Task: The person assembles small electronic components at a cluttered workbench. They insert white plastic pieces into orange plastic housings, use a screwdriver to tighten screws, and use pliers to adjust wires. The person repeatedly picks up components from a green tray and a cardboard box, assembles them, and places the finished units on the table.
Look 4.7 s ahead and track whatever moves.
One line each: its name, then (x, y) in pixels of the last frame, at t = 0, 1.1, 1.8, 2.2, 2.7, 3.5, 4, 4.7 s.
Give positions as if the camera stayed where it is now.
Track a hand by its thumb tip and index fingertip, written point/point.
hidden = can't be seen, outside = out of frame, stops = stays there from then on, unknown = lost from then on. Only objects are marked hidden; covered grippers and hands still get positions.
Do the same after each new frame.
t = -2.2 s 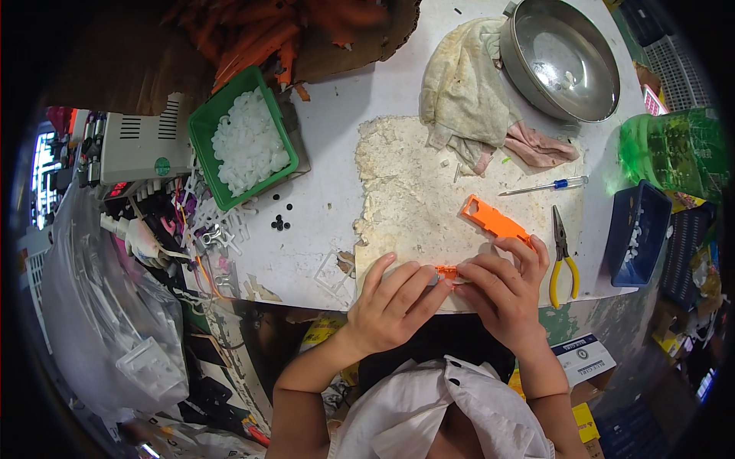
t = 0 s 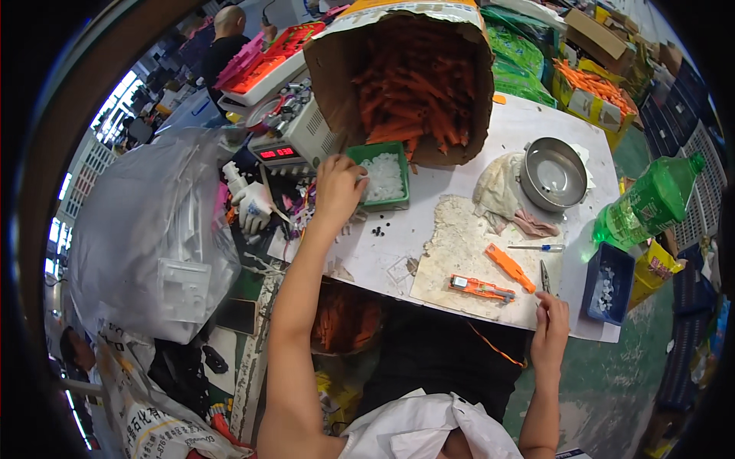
small white plastic piece: hidden (481, 286) (490, 302) (485, 313) (474, 333) hidden hidden hidden
left hand: (364, 180)/(362, 173) (471, 280)/(487, 286) (480, 295)/(494, 303) (476, 306)/(489, 308) (468, 328)/(477, 332) (451, 310)/(452, 287) (463, 324)/(469, 295) (451, 314)/(446, 271)
right hand: (541, 309)/(539, 302) (485, 303)/(495, 298) (490, 314)/(501, 311) (486, 320)/(493, 314) (470, 341)/(476, 339) (482, 295)/(487, 287) (476, 286)/(480, 281) (514, 278)/(519, 266)

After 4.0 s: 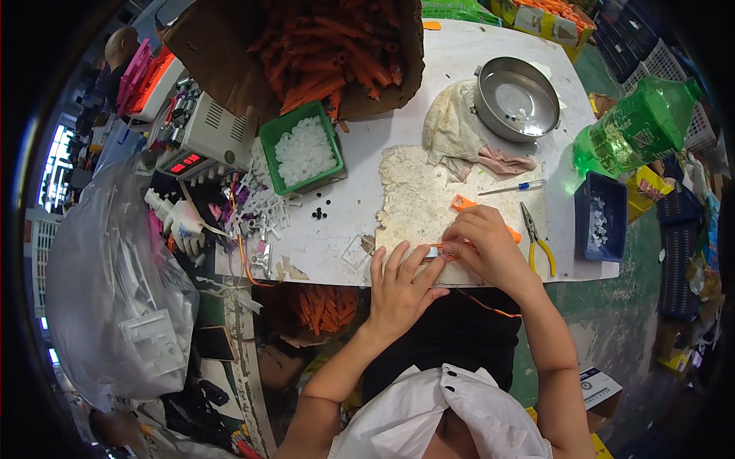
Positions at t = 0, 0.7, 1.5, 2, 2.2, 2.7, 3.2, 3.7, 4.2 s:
orange housing with motor mechanism: (442, 250) (457, 252) (457, 252) (456, 251) (458, 252) (441, 252) (450, 255) (454, 256) (445, 252)
orange housing cover: (470, 207) (478, 214) (464, 225) (470, 237) (486, 238) (450, 247) (454, 250) (455, 251) (446, 247)
left hand: (444, 291)/(442, 260) (427, 287)/(407, 243) (416, 266)/(398, 223) (425, 256)/(423, 238) (424, 255)/(422, 247) (418, 256)/(416, 232) (432, 263)/(438, 243) (431, 264)/(439, 244) (434, 258)/(437, 239)
right hand: (448, 249)/(452, 241) (491, 227)/(494, 213) (474, 241)/(483, 221) (484, 256)/(490, 228) (494, 257)/(502, 230) (461, 259)/(460, 239) (482, 249)/(496, 237) (486, 253)/(500, 249) (457, 251)/(467, 232)

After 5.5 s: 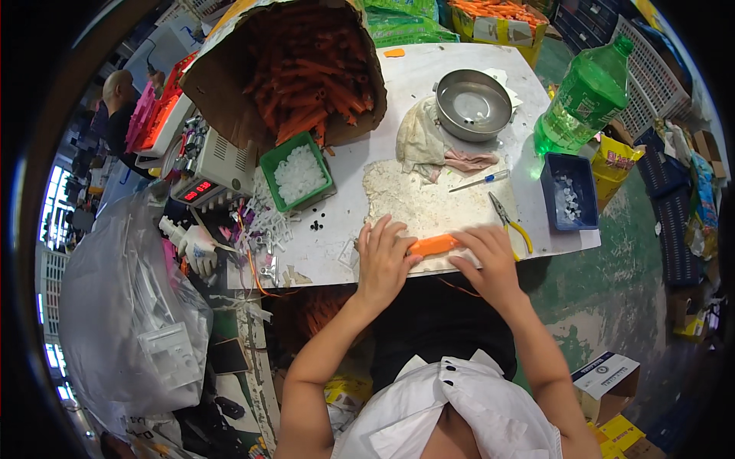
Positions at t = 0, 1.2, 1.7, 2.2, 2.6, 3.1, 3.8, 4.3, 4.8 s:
orange housing with motor mechanism: (434, 249) (458, 301) (457, 291) (443, 289) (439, 275) (444, 269) (447, 242) (478, 173) (489, 156)
orange housing cover: (434, 243) (459, 299) (457, 288) (442, 288) (437, 274) (442, 266) (446, 238) (477, 170) (488, 152)
yellow power plug with wires: (514, 297) (514, 297) (514, 297) (514, 297) (513, 296) (543, 293) (477, 288) (499, 219) (504, 194)
left hand: (416, 256)/(413, 237) (443, 311)/(432, 295) (444, 302)/(433, 287) (438, 309)/(460, 298) (433, 288)/(453, 284) (452, 286)/(454, 269) (463, 258)/(455, 249) (450, 214)/(436, 195) (438, 218)/(434, 206)
right hand: (454, 257)/(457, 239) (510, 290)/(483, 282) (491, 285)/(474, 271) (535, 263)/(524, 259) (520, 283)/(515, 288) (531, 291)/(539, 272) (448, 289)/(471, 269) (478, 210)/(492, 210) (490, 185)/(501, 191)

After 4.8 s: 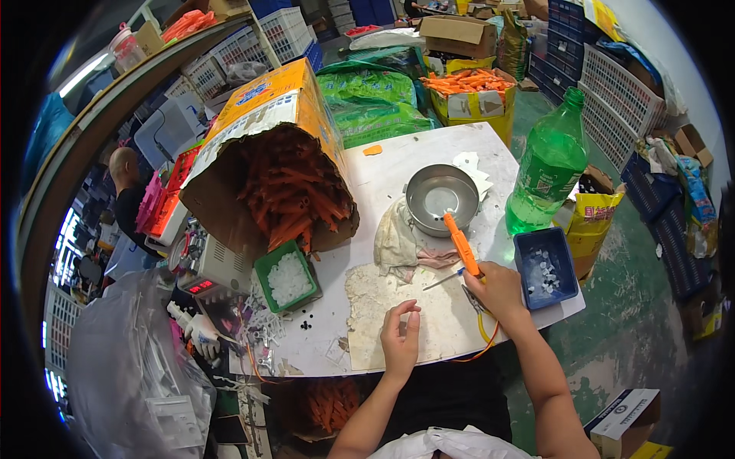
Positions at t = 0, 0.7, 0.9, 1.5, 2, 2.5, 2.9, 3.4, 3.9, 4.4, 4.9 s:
orange housing with motor mechanism: (463, 246) (460, 244) (459, 245) (465, 243) (331, 406) hidden hidden hidden hidden hidden hidden
orange housing cover: (461, 243) (459, 242) (458, 242) (462, 241) (328, 405) hidden hidden hidden hidden hidden hidden
assembled orange plastic unit: hidden hidden hidden hidden hidden hidden hidden (376, 239) (411, 280) (466, 253) (410, 322)
yellow power plug with wires: (479, 281) (477, 278) (476, 278) (489, 285) (484, 374) (472, 381) (494, 365) (479, 331) hidden hidden hidden
left hand: (415, 313)/(411, 303) (417, 312)/(418, 303) (418, 312)/(417, 303) (421, 311)/(419, 299) (345, 415)/(338, 395) (297, 216)/(291, 204) (307, 210)/(310, 197) (383, 252)/(397, 242) (418, 299)/(452, 320) (410, 314)/(394, 286) (417, 328)/(406, 300)
right hand: (464, 275)/(477, 278) (463, 274)/(476, 276) (462, 274)/(474, 276) (467, 274)/(467, 281) (467, 369)/(468, 368) (455, 373)/(458, 373) (475, 358)/(477, 363) (449, 326)/(468, 321) (431, 319)/(447, 310) (464, 289)/(477, 291) (425, 353)/(439, 347)

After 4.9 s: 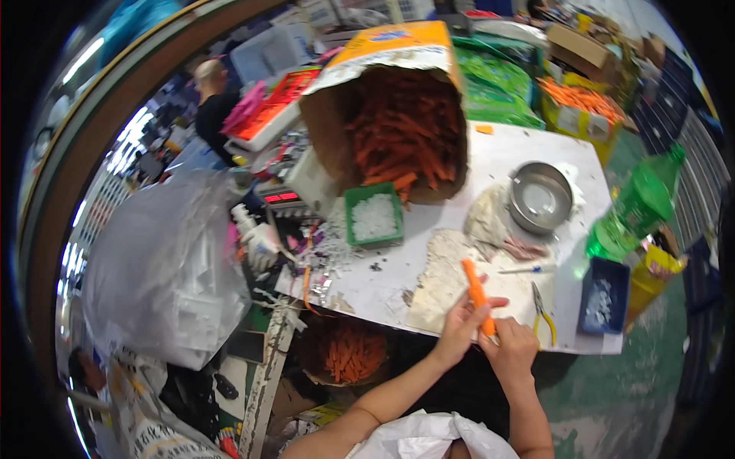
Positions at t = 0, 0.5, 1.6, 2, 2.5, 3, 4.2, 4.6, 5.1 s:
assembled orange plastic unit: (479, 298) (470, 298) (476, 331) (473, 333) (473, 343) (471, 348) (470, 332) (473, 340) (476, 342)
blue-handled screwdriver: (526, 271) (526, 271) (531, 273) (537, 273) (518, 332) (516, 339) (498, 368) (499, 368) (536, 330)
yellow power plug with wires: hidden (481, 342) (530, 370) stops
left hand: (485, 305)/(481, 277) (481, 306)/(477, 280) (477, 332)/(488, 319) (477, 336)/(485, 319) (477, 350)/(487, 330) (476, 356)/(489, 338) (473, 337)/(484, 319) (476, 347)/(485, 327) (479, 341)/(491, 332)
right hand: (479, 333)/(495, 332) (470, 336)/(489, 335) (533, 288)/(540, 282) (536, 278)/(538, 272) (528, 341)/(526, 336) (522, 352)/(519, 337) (503, 377)/(500, 367) (505, 374)/(495, 375) (523, 347)/(527, 334)

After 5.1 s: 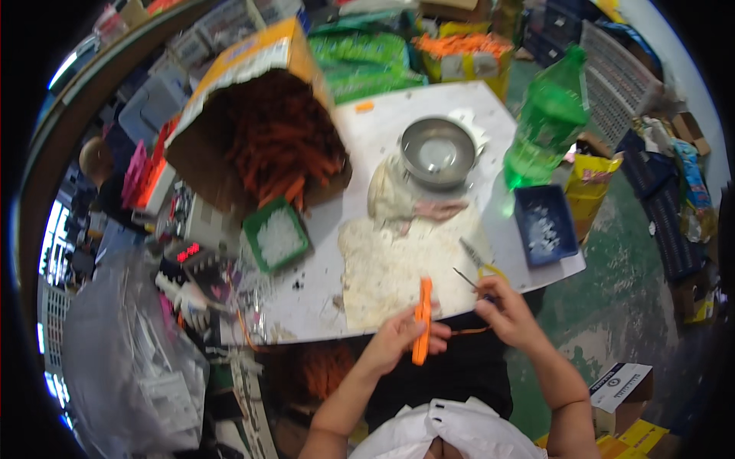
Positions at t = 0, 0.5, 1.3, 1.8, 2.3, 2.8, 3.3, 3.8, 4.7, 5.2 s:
assembled orange plastic unit: (423, 321) (419, 329) (414, 294) (414, 297) (405, 301) (406, 289) (413, 295) (411, 299) (414, 302) (417, 298)
blue-handled screwdriver: (475, 287) (449, 287) (467, 295) (463, 297) (448, 301) (460, 296) (458, 300) (455, 306) (454, 307) (454, 300)
left hand: (423, 320)/(434, 304) (431, 335)/(419, 305) (411, 311)/(412, 280) (411, 309)/(408, 281) (399, 313)/(400, 292) (400, 304)/(402, 283) (406, 309)/(407, 284) (403, 314)/(406, 290) (421, 310)/(412, 276) (421, 304)/(415, 275)
right hand: (471, 308)/(470, 294) (443, 292)/(434, 304) (479, 308)/(473, 295) (481, 309)/(470, 298) (462, 312)/(452, 300) (474, 311)/(465, 295) (476, 315)/(464, 301) (468, 317)/(459, 304) (469, 317)/(458, 306) (478, 312)/(460, 298)

